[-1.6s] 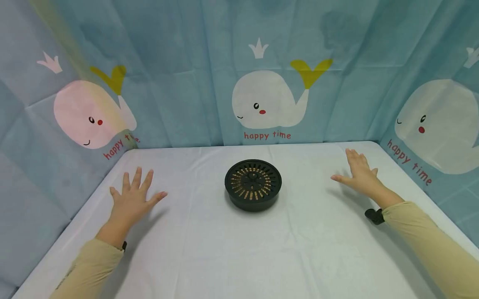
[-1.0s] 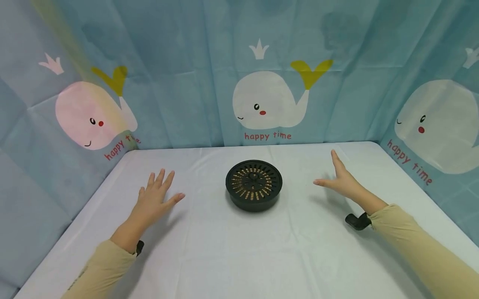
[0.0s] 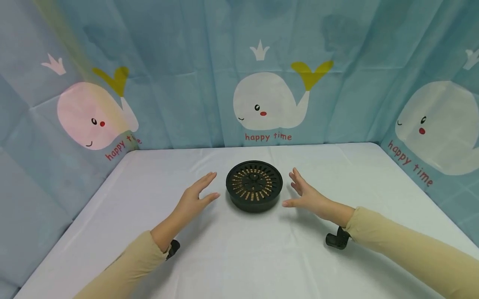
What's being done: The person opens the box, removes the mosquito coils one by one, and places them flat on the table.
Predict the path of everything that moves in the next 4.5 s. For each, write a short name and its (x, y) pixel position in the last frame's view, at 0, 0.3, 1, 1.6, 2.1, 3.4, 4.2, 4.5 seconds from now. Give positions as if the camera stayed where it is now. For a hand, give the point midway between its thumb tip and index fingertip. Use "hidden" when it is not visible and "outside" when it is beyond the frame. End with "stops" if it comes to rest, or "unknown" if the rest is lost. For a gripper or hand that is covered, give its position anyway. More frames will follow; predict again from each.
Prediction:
left hand: (212, 184) (223, 182) (243, 173) (247, 169) stops
right hand: (285, 185) (277, 186) (272, 187) stops

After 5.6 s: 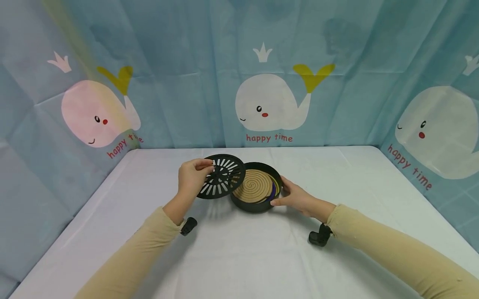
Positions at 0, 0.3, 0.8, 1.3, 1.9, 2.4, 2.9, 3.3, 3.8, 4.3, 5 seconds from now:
black round slotted lid: (219, 176) (208, 177) (185, 185) (172, 193) (166, 198) (161, 200) stops
left hand: (208, 165) (196, 167) (173, 175) (159, 184) (154, 189) (149, 192) (151, 184) (179, 181) (220, 186) (236, 185) (233, 185)

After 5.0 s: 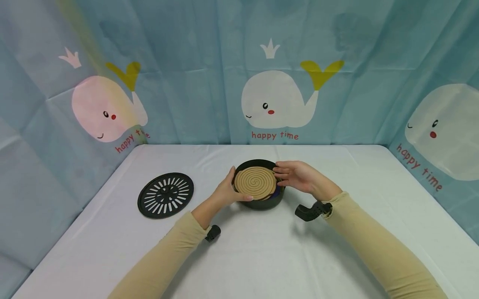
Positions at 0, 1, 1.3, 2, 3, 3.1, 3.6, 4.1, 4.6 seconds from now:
tan spiral mosquito coil: (255, 182) (255, 179) (254, 179) (266, 174) (290, 157) (292, 156) (302, 152) (302, 156) (301, 162)
right hand: (274, 164) (266, 167) (263, 173) (277, 167) (303, 151) (304, 151) (314, 149) (312, 153) (310, 159)

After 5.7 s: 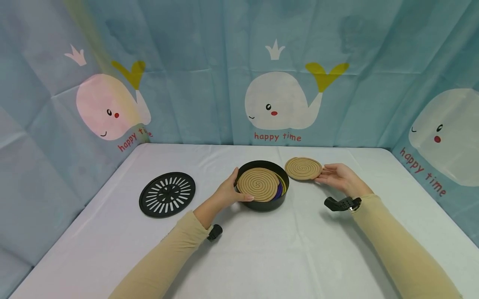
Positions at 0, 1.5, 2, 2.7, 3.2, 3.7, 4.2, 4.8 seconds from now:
right hand: (321, 169) (312, 164) (291, 163) (282, 165) (280, 167) (276, 168) (278, 168) (274, 166)

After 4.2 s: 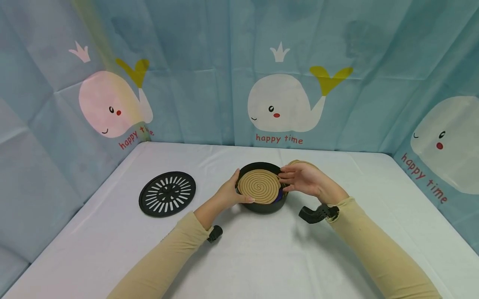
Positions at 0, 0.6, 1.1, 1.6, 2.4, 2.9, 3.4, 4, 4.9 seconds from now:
tan spiral mosquito coil: (259, 185) (259, 183) (258, 183) (259, 182) (279, 174) (299, 168) (314, 165) (329, 162) (349, 164)
right hand: (280, 170) (275, 168) (267, 174) (265, 177) (290, 170) (310, 164) (326, 162) (342, 160) (360, 166)

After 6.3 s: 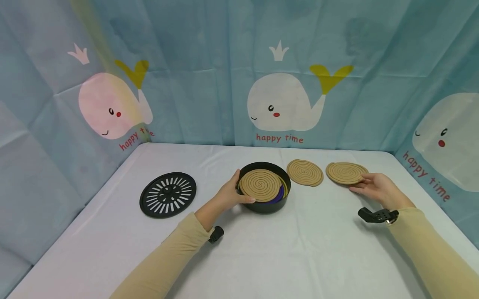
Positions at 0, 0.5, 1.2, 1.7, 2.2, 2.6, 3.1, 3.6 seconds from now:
right hand: (363, 176) (370, 181) (374, 181) (356, 175) (332, 175) (314, 179) (294, 179) (284, 171)

